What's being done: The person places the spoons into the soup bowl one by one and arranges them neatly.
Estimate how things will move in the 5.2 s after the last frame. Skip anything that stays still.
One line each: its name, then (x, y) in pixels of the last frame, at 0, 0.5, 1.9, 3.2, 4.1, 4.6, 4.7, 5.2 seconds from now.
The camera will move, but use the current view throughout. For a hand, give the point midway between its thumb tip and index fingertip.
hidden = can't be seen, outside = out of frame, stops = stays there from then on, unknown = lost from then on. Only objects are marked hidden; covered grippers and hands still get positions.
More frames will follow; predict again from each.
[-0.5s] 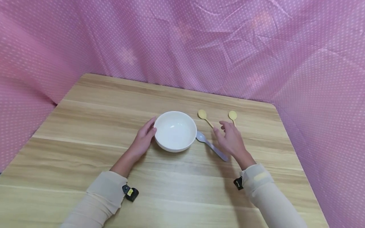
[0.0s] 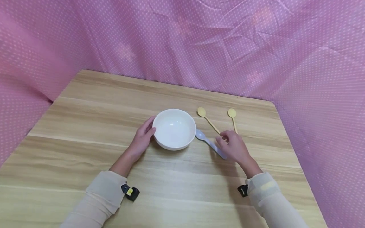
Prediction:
lavender plastic spoon: (210, 143) (210, 143) (210, 144) (214, 137) (220, 128) (222, 127) stops
right hand: (216, 137) (218, 147) (218, 155) (223, 147) (230, 132) (232, 129) stops

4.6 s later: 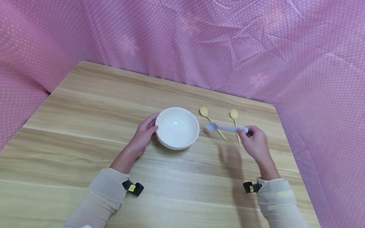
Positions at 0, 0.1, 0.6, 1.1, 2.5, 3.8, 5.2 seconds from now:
lavender plastic spoon: (227, 129) (227, 128) (228, 128) (222, 125) (205, 127) (194, 127) (186, 128)
right hand: (237, 131) (237, 130) (238, 128) (234, 124) (216, 126) (206, 125) (196, 125)

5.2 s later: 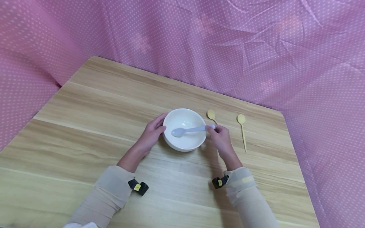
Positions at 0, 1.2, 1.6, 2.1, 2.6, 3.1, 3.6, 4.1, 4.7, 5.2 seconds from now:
right hand: (204, 128) (205, 127) (208, 127) (212, 127) (217, 128) (221, 129) (225, 132) (226, 134) (226, 137) (225, 138)

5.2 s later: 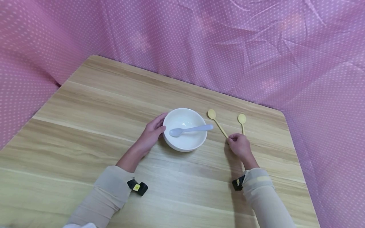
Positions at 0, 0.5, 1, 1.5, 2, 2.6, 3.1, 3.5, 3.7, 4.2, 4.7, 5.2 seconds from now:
yellow long-handled spoon: (220, 126) (220, 126) (220, 126) (219, 126) (220, 125) (224, 123) (226, 122) (227, 121) (228, 121) (229, 120) (232, 121) (235, 122)
right hand: (225, 138) (225, 139) (225, 139) (224, 139) (226, 137) (231, 133) (234, 128) (236, 125) (237, 124) (239, 122) (241, 121) (244, 119)

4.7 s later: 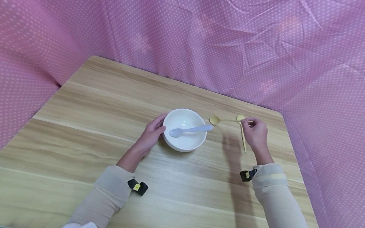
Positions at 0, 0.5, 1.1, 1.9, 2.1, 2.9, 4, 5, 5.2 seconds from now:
yellow long-handled spoon: (231, 121) (234, 122) (236, 117) (235, 113) (232, 114) (220, 117) (211, 120) (202, 121) (201, 121)
right hand: (240, 121) (243, 119) (246, 115) (246, 111) (244, 111) (232, 115) (222, 117) (213, 117) (212, 117)

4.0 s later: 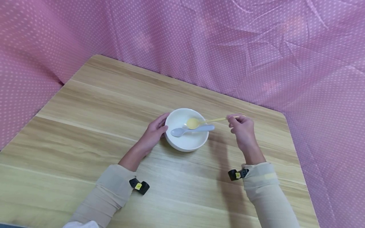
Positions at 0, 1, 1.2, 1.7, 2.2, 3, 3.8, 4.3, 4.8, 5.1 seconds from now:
yellow long-handled spoon: (213, 120) (204, 121) (203, 121) (199, 121) (197, 122) stops
right hand: (224, 118) (216, 117) (214, 117) (211, 118) (208, 119) (206, 119) (217, 120) (224, 121) (231, 122) (236, 123)

